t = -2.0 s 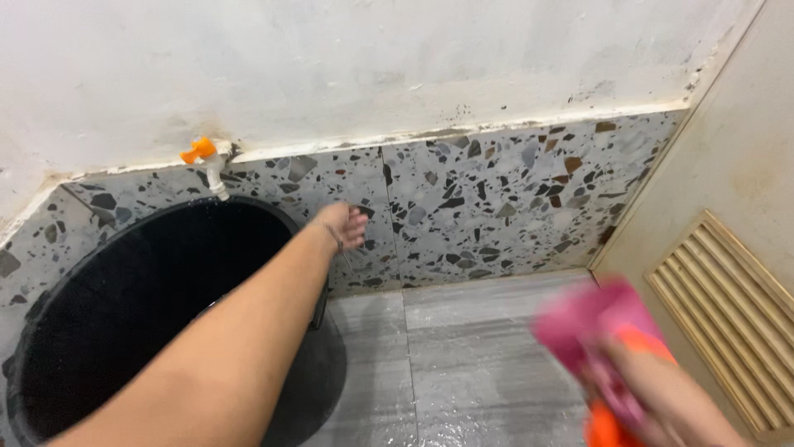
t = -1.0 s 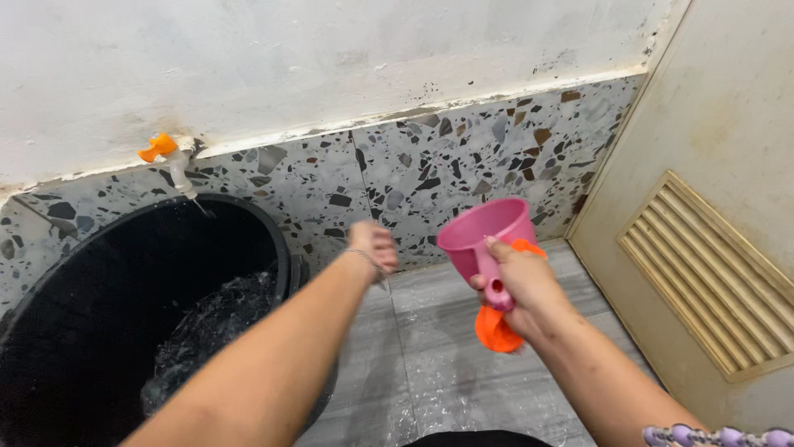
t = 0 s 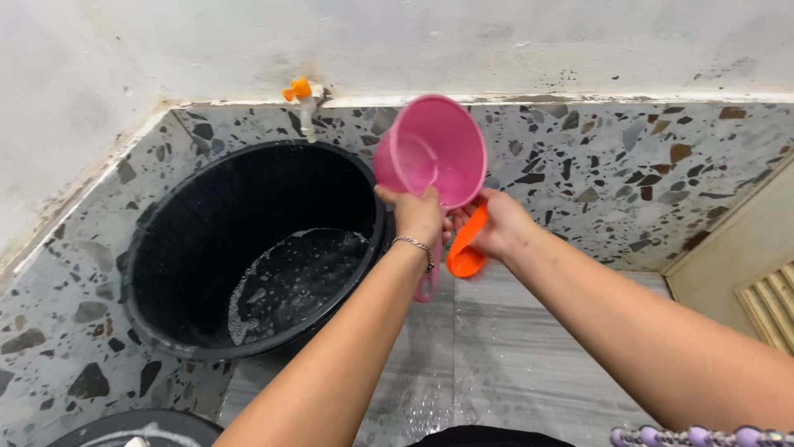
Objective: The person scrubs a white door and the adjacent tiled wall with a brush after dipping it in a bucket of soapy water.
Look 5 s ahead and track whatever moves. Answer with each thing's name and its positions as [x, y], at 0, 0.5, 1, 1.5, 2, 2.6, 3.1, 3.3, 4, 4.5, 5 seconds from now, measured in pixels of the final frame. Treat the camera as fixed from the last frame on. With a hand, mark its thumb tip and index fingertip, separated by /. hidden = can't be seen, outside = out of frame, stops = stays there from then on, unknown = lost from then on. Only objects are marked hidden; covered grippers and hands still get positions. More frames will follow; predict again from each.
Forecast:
pink plastic water dipper: [431, 159] [643, 186] [641, 170] [361, 170] [270, 204] [282, 286] [326, 257] [308, 212] [494, 106] outside outside
orange scrub brush with pink bristles: [468, 242] [578, 283] [717, 293] [629, 224] [409, 181] [370, 216] [364, 217] [362, 208] [577, 199] outside outside
left hand: [434, 192]/[376, 195] [578, 234]/[559, 152] [592, 216]/[533, 159] [363, 192]/[361, 196] [300, 246]/[304, 244] [329, 318]/[328, 320] [344, 275]/[336, 283] [329, 237]/[327, 248] [455, 138]/[462, 147] outside outside
right hand: [476, 190]/[464, 192] [630, 190]/[599, 172] [676, 276]/[664, 292] [614, 250]/[582, 238] [402, 213]/[390, 217] [381, 240]/[385, 242] [375, 241]/[377, 240] [368, 235]/[370, 234] [568, 161]/[558, 157] outside outside

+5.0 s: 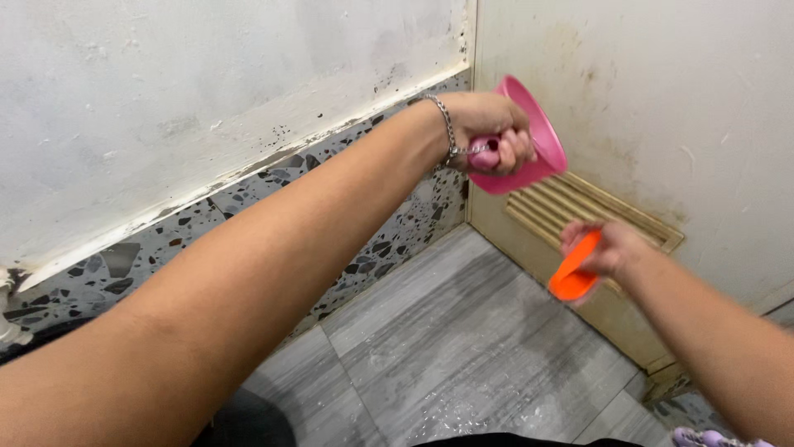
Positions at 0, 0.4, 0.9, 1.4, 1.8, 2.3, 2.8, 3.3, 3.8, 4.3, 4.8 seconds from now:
pink plastic water dipper: [519, 139] [557, 142] [610, 109] [430, 235] [226, 252] outside outside stops
orange scrub brush with pink bristles: [576, 266] [579, 245] [586, 230] [547, 259] [368, 273] outside outside outside outside [240, 352] [258, 359]
white rectangular soap bar: outside outside outside outside outside outside outside outside outside [157, 392] [212, 345]
left hand: [523, 137]/[529, 143] [611, 187]/[597, 197] [561, 199]/[561, 199] [427, 242]/[429, 267] [197, 282]/[233, 304] outside outside outside outside [171, 376]/[208, 365] [205, 336]/[238, 336]
right hand: [585, 224]/[574, 222] [599, 188]/[589, 186] [572, 255]/[556, 256] [527, 285]/[511, 289] [370, 302]/[363, 304] outside outside outside outside [241, 306]/[236, 317] [254, 321]/[256, 334]

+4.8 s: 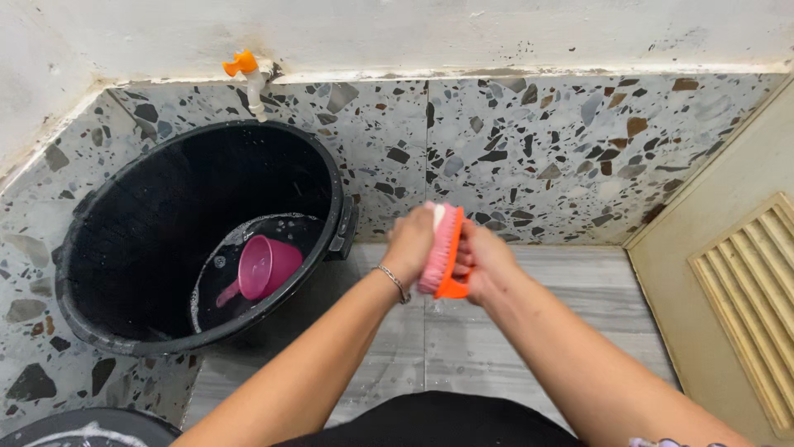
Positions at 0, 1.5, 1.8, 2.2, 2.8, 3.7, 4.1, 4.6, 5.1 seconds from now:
orange scrub brush with pink bristles: [444, 252] [378, 274] [514, 247] outside outside [715, 250] [760, 268] [752, 232] [715, 216]
white rectangular soap bar: [437, 217] outside hidden hidden hidden hidden hidden hidden hidden
left hand: [423, 207]/[440, 224] [293, 263]/[259, 224] [368, 221]/[356, 166] [589, 218]/[602, 156] [560, 129]/[564, 100] [547, 125]/[560, 79] [550, 120]/[568, 72] [564, 87]/[560, 77] [584, 77]/[576, 83]
right hand: [458, 222]/[457, 233] [386, 246]/[380, 241] [503, 237]/[503, 222] outside outside [716, 244]/[713, 235] [758, 262]/[760, 252] [780, 223]/[780, 218] [730, 204]/[726, 201]

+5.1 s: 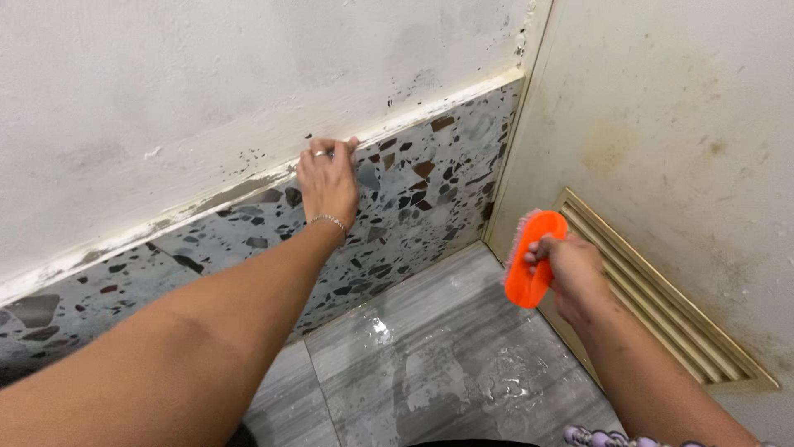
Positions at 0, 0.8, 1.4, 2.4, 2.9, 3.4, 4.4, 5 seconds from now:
orange scrub brush with pink bristles: [533, 258] [466, 147] [478, 122] [475, 107] [421, 161] [471, 159] [481, 109] [467, 163]
left hand: [350, 155]/[348, 157] [352, 155]/[346, 160] [341, 156]/[335, 152] [344, 157]/[340, 140] [383, 137]/[401, 103] [420, 111]/[470, 85] [427, 114]/[467, 81] [429, 112]/[463, 86]
right hand: [540, 241]/[536, 239] [491, 132]/[481, 134] [487, 105]/[479, 109] [504, 88]/[509, 84] [440, 147]/[420, 143] [486, 134]/[478, 145] [478, 105]/[504, 105] [490, 140]/[497, 139]

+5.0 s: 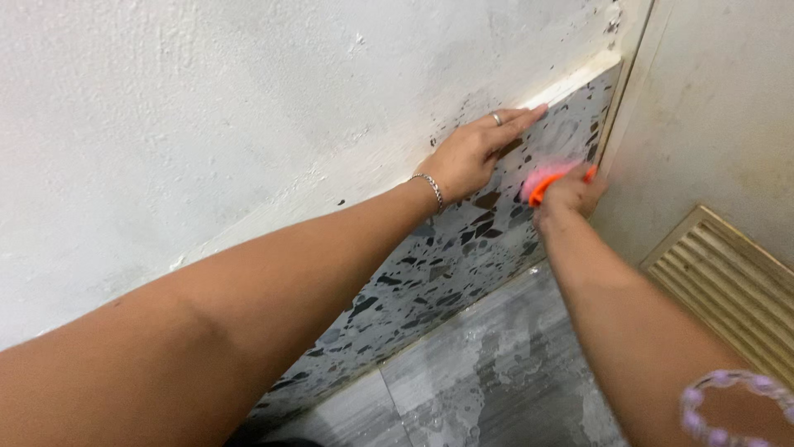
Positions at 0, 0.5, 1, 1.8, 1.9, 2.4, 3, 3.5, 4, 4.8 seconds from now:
orange scrub brush with pink bristles: [555, 181] [543, 152] [547, 176] [575, 178] [568, 158] [561, 168] [570, 206] [554, 182] [571, 146] [568, 144]
left hand: [500, 143]/[549, 106] [514, 150]/[549, 105] [506, 147]/[539, 131] [489, 150]/[528, 160] [497, 153]/[524, 163] [494, 153]/[514, 165] [509, 153]/[525, 162] [499, 153]/[516, 161] [494, 152]/[507, 166] [496, 149]/[501, 155]
right hand: [586, 150]/[596, 145] [557, 151]/[576, 147] [560, 163]/[577, 163] [597, 160]/[611, 161] [591, 148]/[608, 145] [584, 153]/[594, 155] [600, 180]/[580, 185] [597, 167]/[573, 169] [613, 129]/[590, 123] [616, 116]/[609, 109]

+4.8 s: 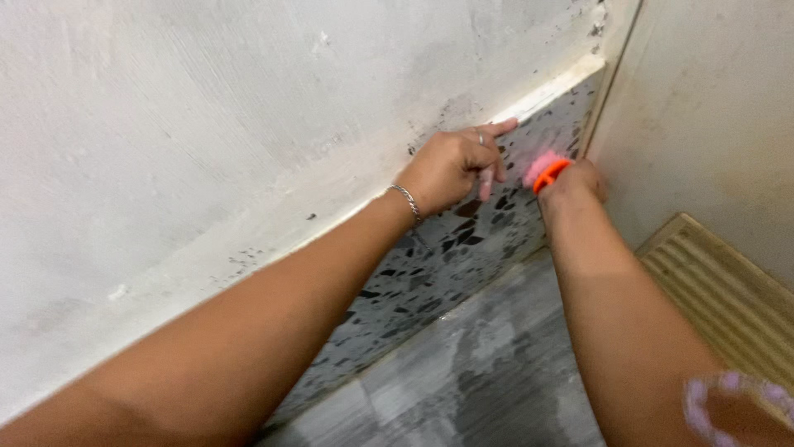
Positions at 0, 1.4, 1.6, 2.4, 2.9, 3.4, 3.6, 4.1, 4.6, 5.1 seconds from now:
orange scrub brush with pink bristles: [547, 173] [557, 155] [588, 141] [597, 122] [588, 155] [584, 166] [565, 153] [497, 200] [548, 225] [547, 237]
left hand: [476, 182]/[481, 190] [476, 196]/[468, 213] [481, 196]/[468, 214] [475, 186]/[469, 205] [483, 186]/[471, 205] [483, 192]/[482, 202] [482, 192]/[474, 211] [466, 190]/[480, 188] [481, 184]/[523, 143] [498, 191]/[527, 173]
right hand: [594, 149]/[588, 141] [571, 121]/[536, 135] [567, 131]/[582, 154] [565, 125]/[580, 122] [565, 156]/[572, 152] [558, 166]/[559, 160] [564, 135]/[570, 126] [522, 188]/[540, 176] [565, 210]/[566, 214] [566, 215]/[557, 217]

